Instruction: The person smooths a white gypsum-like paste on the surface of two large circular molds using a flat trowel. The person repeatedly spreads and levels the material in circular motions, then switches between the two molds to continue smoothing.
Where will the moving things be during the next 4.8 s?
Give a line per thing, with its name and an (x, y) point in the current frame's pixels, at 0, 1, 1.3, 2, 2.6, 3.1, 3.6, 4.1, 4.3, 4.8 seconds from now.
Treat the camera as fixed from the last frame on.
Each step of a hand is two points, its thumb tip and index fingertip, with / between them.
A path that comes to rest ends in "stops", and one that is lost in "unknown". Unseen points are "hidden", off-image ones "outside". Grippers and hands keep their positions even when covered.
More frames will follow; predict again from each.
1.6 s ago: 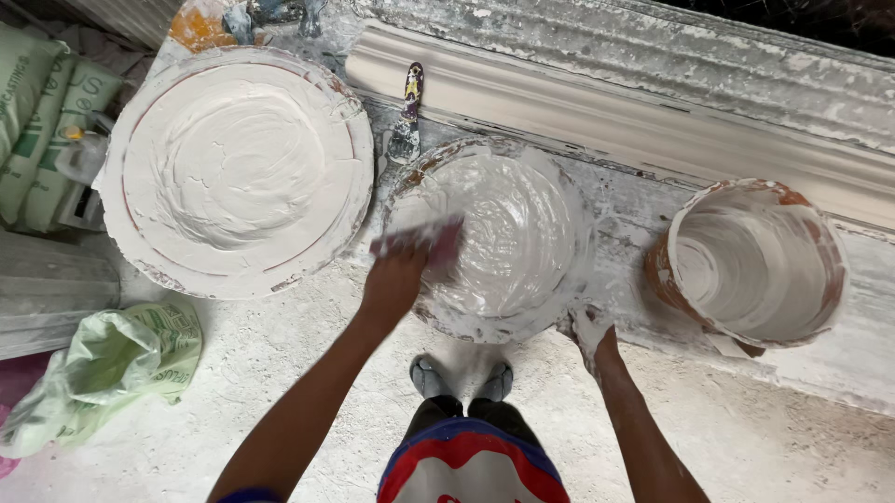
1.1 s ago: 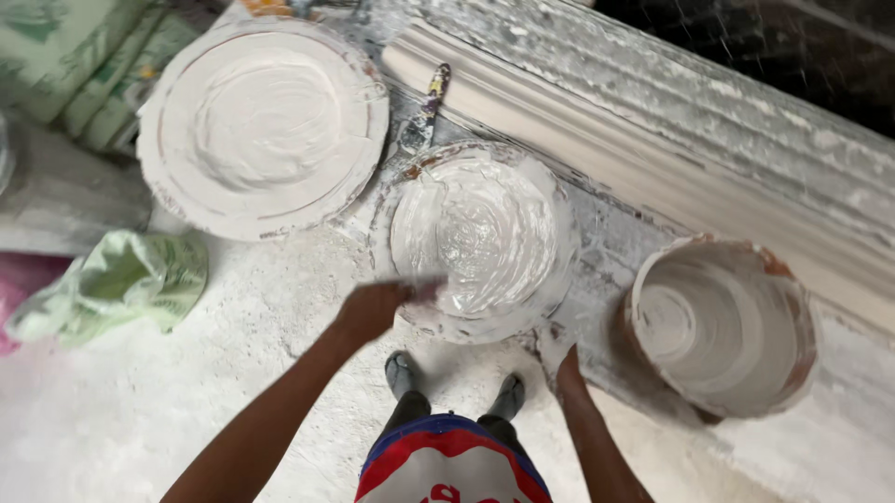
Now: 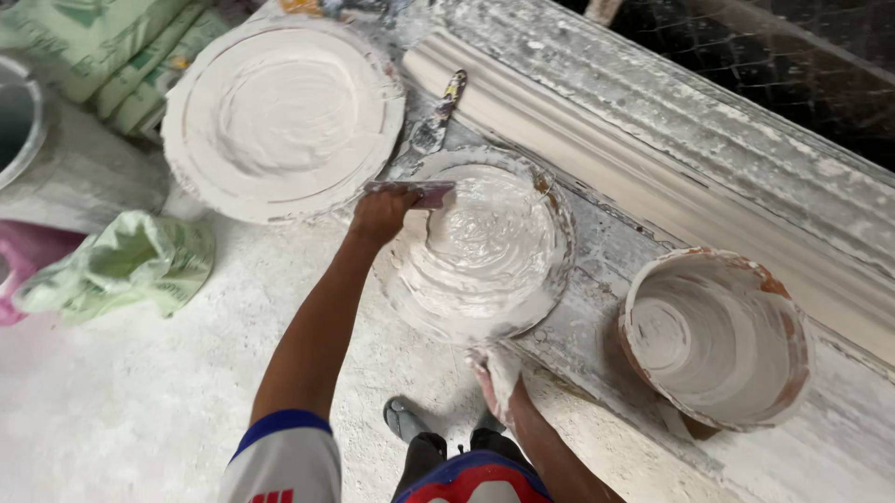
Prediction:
purple flat trowel: (417, 194) (431, 293) (438, 293) (426, 292) (480, 331) (431, 255) (434, 258) (468, 308) (440, 315) (337, 270)
left hand: (406, 200)/(417, 194) (410, 304)/(423, 295) (408, 312)/(426, 300) (413, 318)/(422, 293) (453, 352)/(464, 332) (411, 285)/(419, 259) (420, 275)/(434, 270) (466, 312)/(471, 308) (431, 333)/(438, 301) (327, 288)/(330, 249)
right hand: (483, 345)/(475, 343) (512, 341)/(513, 338) (508, 335)/(500, 343) (482, 357)/(476, 352) (519, 352)/(510, 361) (527, 341)/(522, 345) (526, 342)/(517, 354) (479, 254)/(504, 227) (517, 212)/(521, 192) (421, 263)/(432, 224)

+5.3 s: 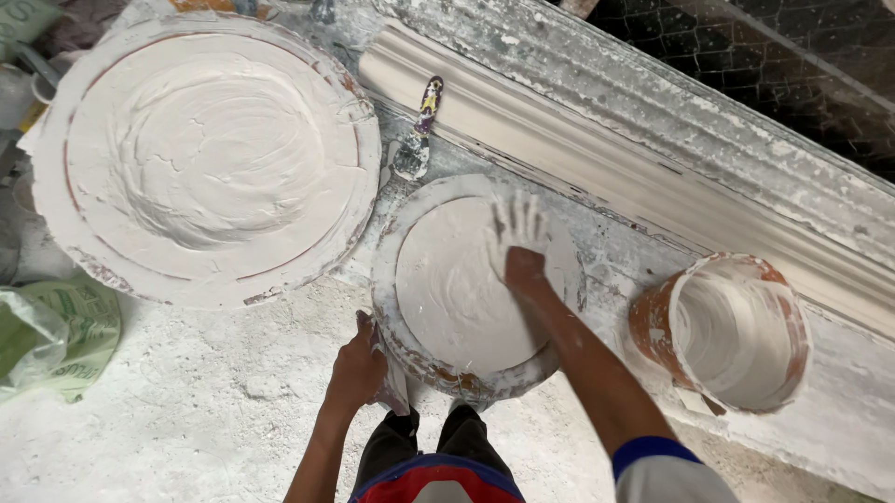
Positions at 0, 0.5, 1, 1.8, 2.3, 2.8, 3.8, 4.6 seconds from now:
purple flat trowel: (387, 366) (391, 374) (381, 365) (523, 212) (557, 205) (609, 351) (482, 362) (381, 367)
left hand: (374, 355)/(367, 320) (382, 357)/(376, 326) (374, 355)/(367, 312) (557, 227)/(545, 219) (564, 220)/(562, 204) (589, 355)/(597, 344) (468, 366)/(475, 344) (361, 378)/(371, 354)
right hand: (486, 235)/(498, 199) (439, 276)/(446, 247) (486, 314)/(495, 271) (577, 336)/(568, 334) (577, 334)/(569, 329) (591, 337)/(571, 331) (556, 254)/(569, 232) (408, 282)/(378, 248)

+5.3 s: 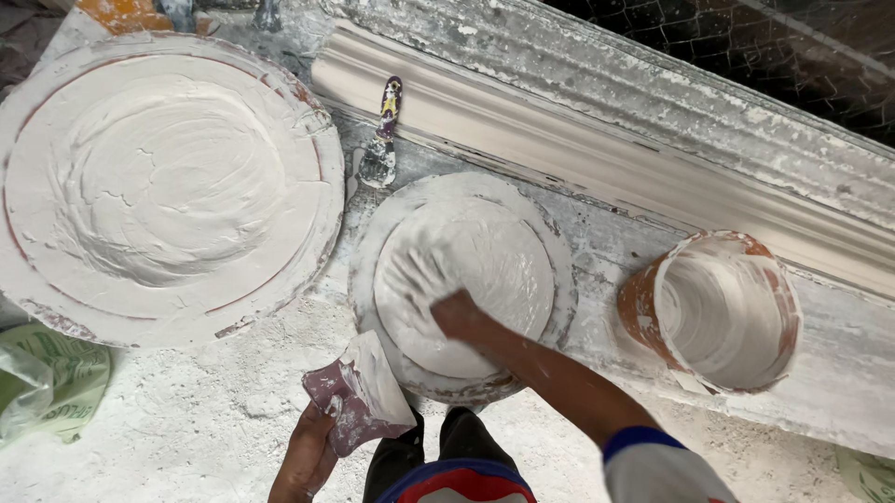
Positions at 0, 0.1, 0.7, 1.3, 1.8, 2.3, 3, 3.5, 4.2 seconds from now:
purple flat trowel: (358, 395) (357, 393) (415, 330) (473, 204) (511, 190) (569, 290) (559, 308) (571, 300) (561, 344)
smaller round plaster mold: (463, 288) (463, 288) (463, 288) (463, 288) (462, 281) (464, 284) (477, 276) (480, 279) (486, 277)
left hand: (336, 413)/(344, 384) (335, 410)/(343, 382) (408, 359)/(424, 319) (507, 206)/(483, 182) (529, 207)/(523, 191) (554, 307)/(566, 292) (567, 345)/(579, 313) (573, 321)/(575, 286) (562, 365)/(575, 344)
right hand: (409, 304)/(397, 267) (436, 263)/(435, 227) (585, 300)/(555, 279) (560, 337)/(552, 337) (556, 325)/(567, 323) (561, 321)/(551, 318) (586, 316)/(566, 311) (601, 311)/(574, 303) (616, 311)/(580, 297)

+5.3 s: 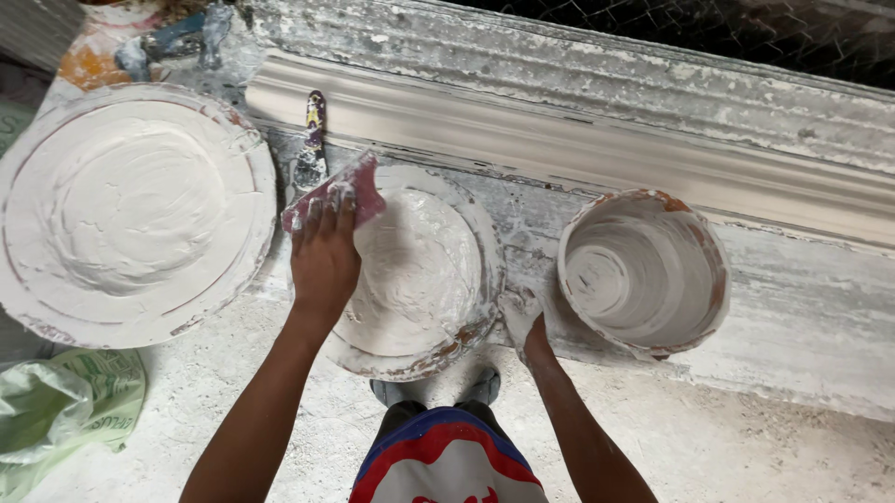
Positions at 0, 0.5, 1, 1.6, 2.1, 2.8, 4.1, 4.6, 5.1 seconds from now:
purple flat trowel: (337, 198) (415, 187) (427, 257) (437, 238) (332, 301) (397, 367) (386, 413) (381, 368) (297, 220)
smaller round plaster mold: (399, 272) (398, 272) (369, 271) (396, 270) (392, 277) (399, 273) (405, 284) (400, 285) (398, 275)
left hand: (338, 236)/(342, 196) (439, 198)/(416, 174) (454, 287)/(463, 256) (429, 264)/(439, 241) (320, 325)/(334, 302) (375, 400)/(380, 365) (368, 438)/(383, 414) (363, 382)/(372, 365) (299, 238)/(296, 227)
right hand: (500, 297)/(505, 298) (505, 292)/(510, 290) (493, 283)/(496, 276) (512, 289)/(503, 283) (513, 286)/(525, 278) (505, 328)/(508, 320) (481, 351)/(475, 352) (487, 345)/(488, 336) (488, 331)/(493, 327)

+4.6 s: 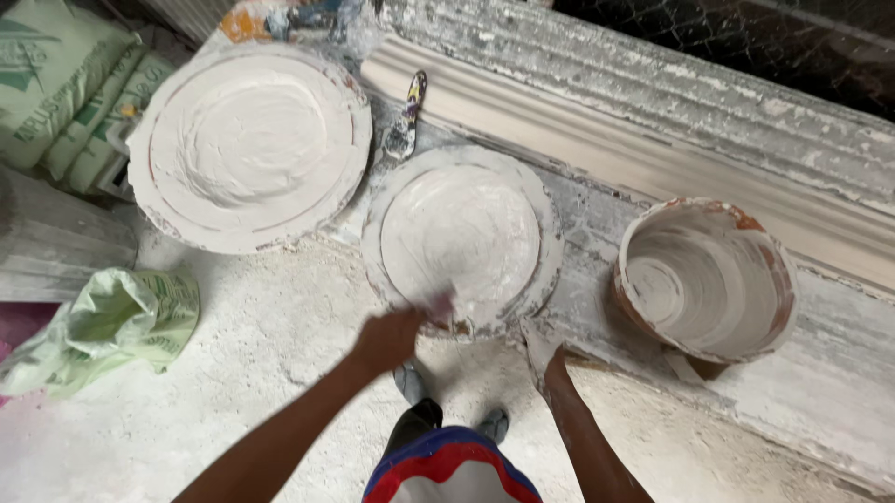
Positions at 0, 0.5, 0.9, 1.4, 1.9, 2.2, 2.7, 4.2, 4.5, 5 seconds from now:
purple flat trowel: (431, 306) (391, 161) (476, 158) (539, 202) (519, 265) (534, 239) (547, 257) (516, 284) (525, 278) (464, 168)
left hand: (413, 313)/(423, 302) (390, 176)/(388, 168) (512, 158)/(493, 144) (524, 214)/(534, 212) (512, 277)/(528, 266) (529, 248)/(530, 246) (530, 256)/(550, 251) (495, 288)/(514, 290) (510, 286)/(525, 284) (443, 184)/(459, 167)
right hand: (526, 321)/(527, 316) (529, 310)/(533, 310) (537, 312)/(539, 310) (551, 303)/(564, 304) (521, 325)/(523, 318) (535, 311)/(544, 311) (518, 299)/(542, 293) (565, 277)/(571, 277) (566, 279)/(568, 274) (566, 287)/(579, 286)

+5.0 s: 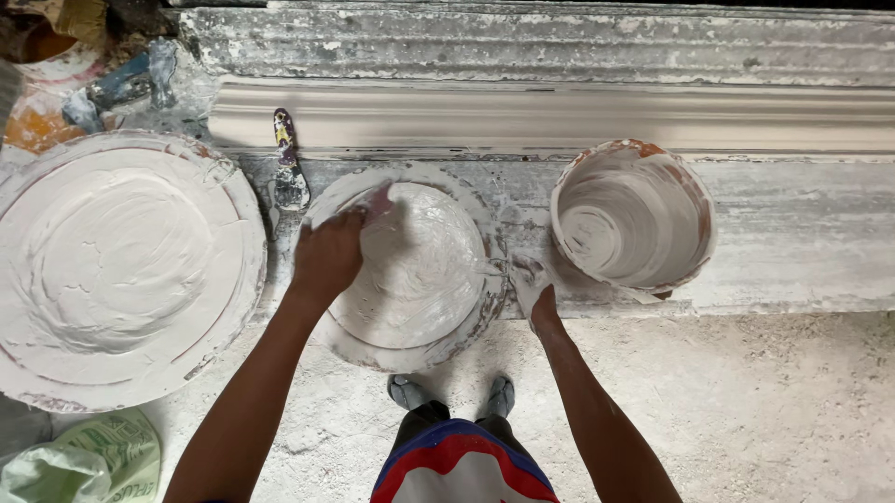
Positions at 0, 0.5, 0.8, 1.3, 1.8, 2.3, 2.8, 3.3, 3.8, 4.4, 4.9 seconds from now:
purple flat trowel: (364, 208) (283, 290) (243, 369) (254, 393) (117, 438) outside (0, 395) outside (36, 161) (21, 169) (118, 266)
left hand: (349, 236)/(358, 209) (287, 331)/(270, 303) (249, 408)/(237, 388) (256, 431)/(241, 406) (125, 479)/(97, 450) outside outside outside (67, 163)/(70, 160) outside/(17, 156) (101, 296)/(124, 296)
right hand: (514, 270)/(524, 261) (407, 283)/(422, 238) (364, 294)/(365, 262) (371, 304)/(375, 257) (370, 321)/(372, 280) (188, 327)/(195, 292) (168, 333)/(191, 296) (232, 315)/(267, 291) (265, 318)/(296, 296) (198, 275)/(195, 249) (148, 216)/(154, 204)

